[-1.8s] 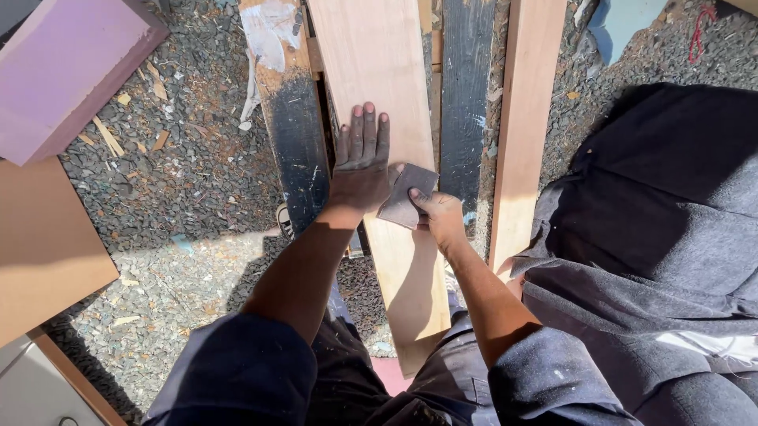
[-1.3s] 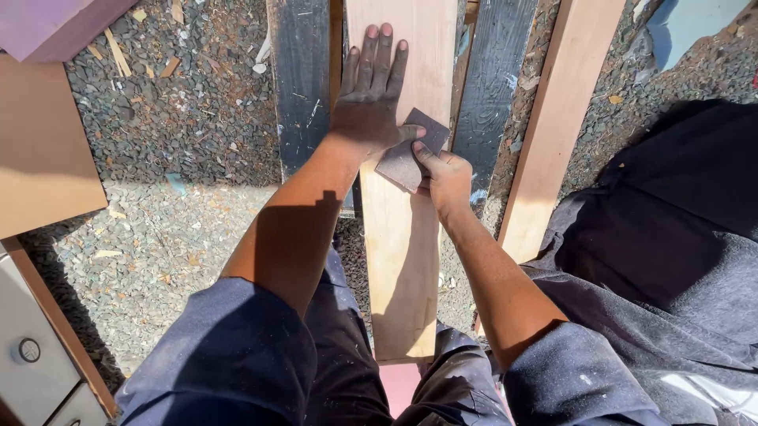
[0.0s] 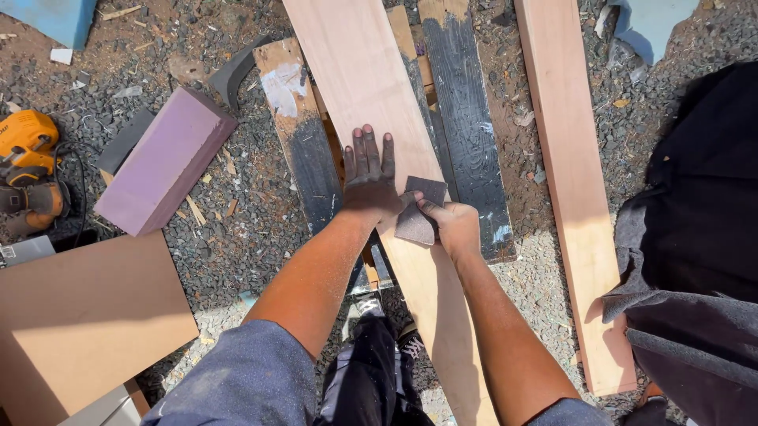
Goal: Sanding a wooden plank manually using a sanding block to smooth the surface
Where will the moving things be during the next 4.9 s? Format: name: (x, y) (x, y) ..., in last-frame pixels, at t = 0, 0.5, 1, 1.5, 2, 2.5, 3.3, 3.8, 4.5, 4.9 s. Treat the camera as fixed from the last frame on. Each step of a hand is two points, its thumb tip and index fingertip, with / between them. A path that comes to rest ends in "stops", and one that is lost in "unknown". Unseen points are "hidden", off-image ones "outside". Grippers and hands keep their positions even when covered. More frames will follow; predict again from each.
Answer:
dark grey sandpaper piece: (420, 211) (482, 238) (539, 253) (534, 268) (562, 305) (581, 331) (580, 305) (573, 299) (607, 295) (582, 365)
left hand: (420, 193)/(387, 136) (487, 221)/(448, 162) (505, 257)/(512, 189) (490, 255)/(527, 196) (502, 274)/(560, 244) (505, 251)/(560, 224) (534, 292)/(586, 263) (537, 302)/(587, 261) (647, 321)/(644, 314) (613, 372)/(600, 329)
right hand: (422, 206)/(434, 225) (491, 229)/(497, 247) (538, 248)/(538, 270) (533, 258)/(531, 289) (569, 303)/(553, 320) (587, 325)/(554, 355) (582, 307)/(555, 321) (571, 319)/(551, 310) (615, 303)/(578, 297) (585, 374)/(557, 370)

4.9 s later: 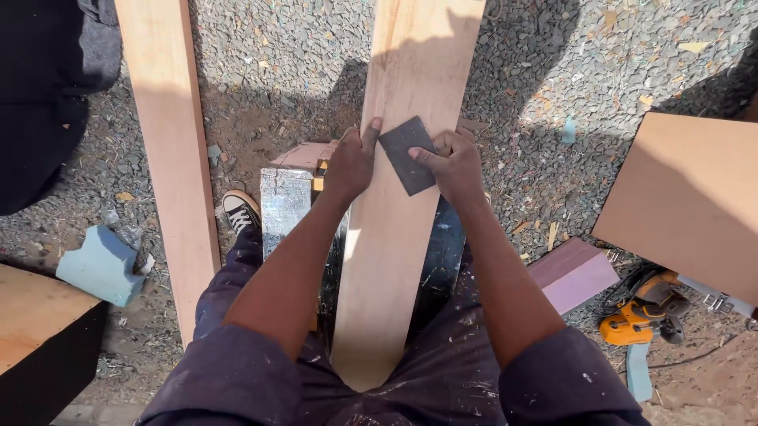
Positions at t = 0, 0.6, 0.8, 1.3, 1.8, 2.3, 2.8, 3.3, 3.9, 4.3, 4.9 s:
dark grey sandpaper piece: (411, 155) (434, 78) (430, 87) (421, 91) (421, 146) (431, 154) (376, 227) (370, 260) (407, 185) (390, 217) (367, 247)
left hand: (379, 123)/(366, 149) (390, 57)/(385, 66) (373, 130)/(363, 101) (358, 153)/(356, 131) (323, 187)/(332, 182) (296, 209)/(309, 210) (329, 197)/(339, 203) (332, 191)/(335, 186) (307, 176)/(319, 179) (268, 185)/(290, 197) (272, 181)/(298, 192)
right hand: (413, 147)/(437, 158) (435, 79)/(450, 60) (437, 82)/(455, 81) (424, 105)/(419, 59) (389, 165)/(427, 115) (407, 173)/(434, 129) (355, 262)/(359, 216) (358, 280)/(339, 264) (396, 205)/(361, 190) (372, 240)/(351, 226) (364, 272)/(352, 270)

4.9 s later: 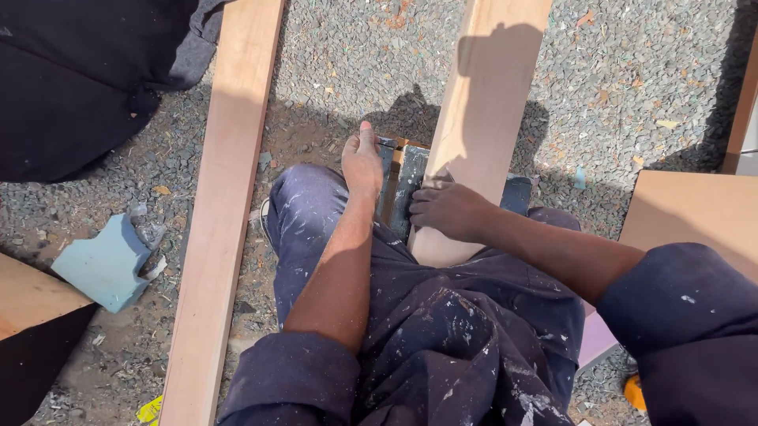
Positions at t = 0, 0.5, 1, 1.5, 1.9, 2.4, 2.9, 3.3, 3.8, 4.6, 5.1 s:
dark grey sandpaper piece: (435, 192) (419, 213) (456, 138) (456, 155) (439, 217) (444, 211) (453, 172) (460, 157) (451, 168) (421, 213) (434, 190)
left hand: (365, 124)/(377, 145) (365, 124)/(380, 145) (386, 129)/(390, 148) (395, 147)/(399, 154) (406, 163)/(380, 169) (401, 178)/(410, 196) (428, 189)/(419, 193) (422, 186)/(409, 189) (395, 179)/(397, 187) (372, 171)/(386, 183) (372, 173)/(388, 178)
right hand: (430, 218)/(417, 220) (413, 254)/(397, 237) (429, 170)/(438, 127) (425, 188)/(439, 145) (414, 247)/(412, 213) (422, 240)/(427, 203) (435, 197)/(440, 160) (448, 178)/(448, 143) (441, 187)/(432, 159) (418, 234)/(415, 237) (430, 217)/(414, 191)

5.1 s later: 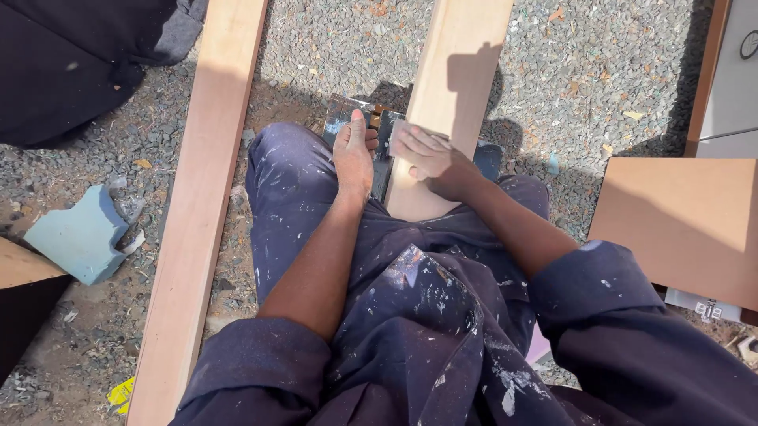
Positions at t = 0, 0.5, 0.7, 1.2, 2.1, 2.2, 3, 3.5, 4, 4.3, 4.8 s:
dark grey sandpaper piece: (416, 141) (447, 123) (421, 149) (460, 126) (418, 167) (426, 134) (432, 105) (423, 159) (422, 163) (429, 115) (420, 165)
left hand: (355, 116)/(371, 127) (391, 118)/(390, 131) (367, 118)/(378, 137) (378, 119)/(380, 139) (377, 114)/(377, 136) (378, 114)/(378, 136) (389, 118)/(393, 134) (384, 113)/(390, 132) (378, 113)/(387, 133) (378, 116)/(386, 136) (364, 105)/(379, 131)
right hand: (412, 168)/(396, 142) (420, 153)/(430, 117) (421, 187)/(404, 164) (446, 152)/(450, 115) (397, 202)/(409, 153) (401, 165)/(417, 121) (402, 130)/(423, 86) (399, 188)/(412, 143) (394, 197)/(413, 157) (397, 141)/(418, 98) (398, 199)/(409, 154)

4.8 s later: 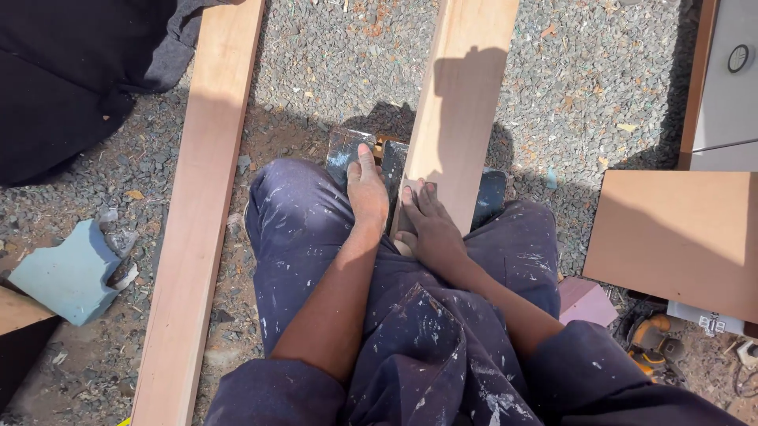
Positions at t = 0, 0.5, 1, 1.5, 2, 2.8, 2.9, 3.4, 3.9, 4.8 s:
dark grey sandpaper piece: (418, 201) (422, 154) (433, 126) (436, 123) (443, 134) (434, 167) (424, 210) (437, 134) (443, 125) (427, 185)
left hand: (361, 144)/(376, 167) (353, 144)/(369, 164) (353, 143)/(370, 158) (353, 143)/(373, 160) (355, 148)/(379, 160) (368, 144)/(387, 162) (371, 144)/(390, 161) (379, 146)/(391, 165) (375, 150)/(392, 166) (372, 148)/(389, 166)
right hand: (397, 236)/(406, 190) (395, 181)/(401, 170) (414, 147)/(413, 145) (427, 149)/(415, 124) (444, 143)/(451, 103) (422, 171)/(432, 169) (413, 217)/(423, 214) (417, 135)/(439, 140) (439, 112)/(454, 119) (413, 186)/(432, 191)

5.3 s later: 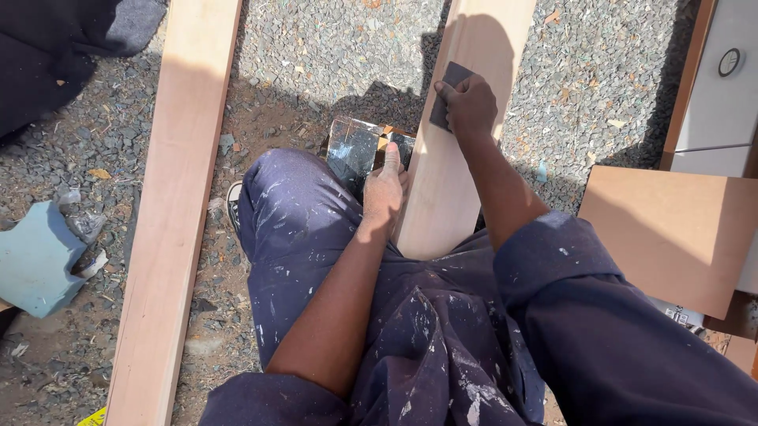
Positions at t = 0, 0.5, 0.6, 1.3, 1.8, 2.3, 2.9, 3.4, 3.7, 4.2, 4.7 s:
dark grey sandpaper piece: (454, 96) (435, 180) (443, 165) (405, 219) (434, 126) (444, 115) (396, 248) (403, 232) (403, 215) (421, 208) (448, 160)
left hand: (389, 148)/(404, 169) (377, 141)/(388, 157) (374, 140)/(386, 157) (341, 129)/(361, 139) (346, 129)/(368, 142) (349, 130)/(369, 144) (370, 140)/(380, 159) (394, 203)/(390, 204) (388, 167)/(388, 172) (387, 145)/(391, 162) (407, 172)/(386, 130)
right hand: (438, 86)/(459, 99) (416, 201)/(444, 165) (435, 188)/(445, 150) (409, 245)/(395, 256) (429, 143)/(420, 157) (440, 125)/(426, 130) (421, 178)/(445, 149) (448, 150)/(456, 126) (401, 243)/(404, 200) (401, 242)/(400, 201) (418, 188)/(438, 155)

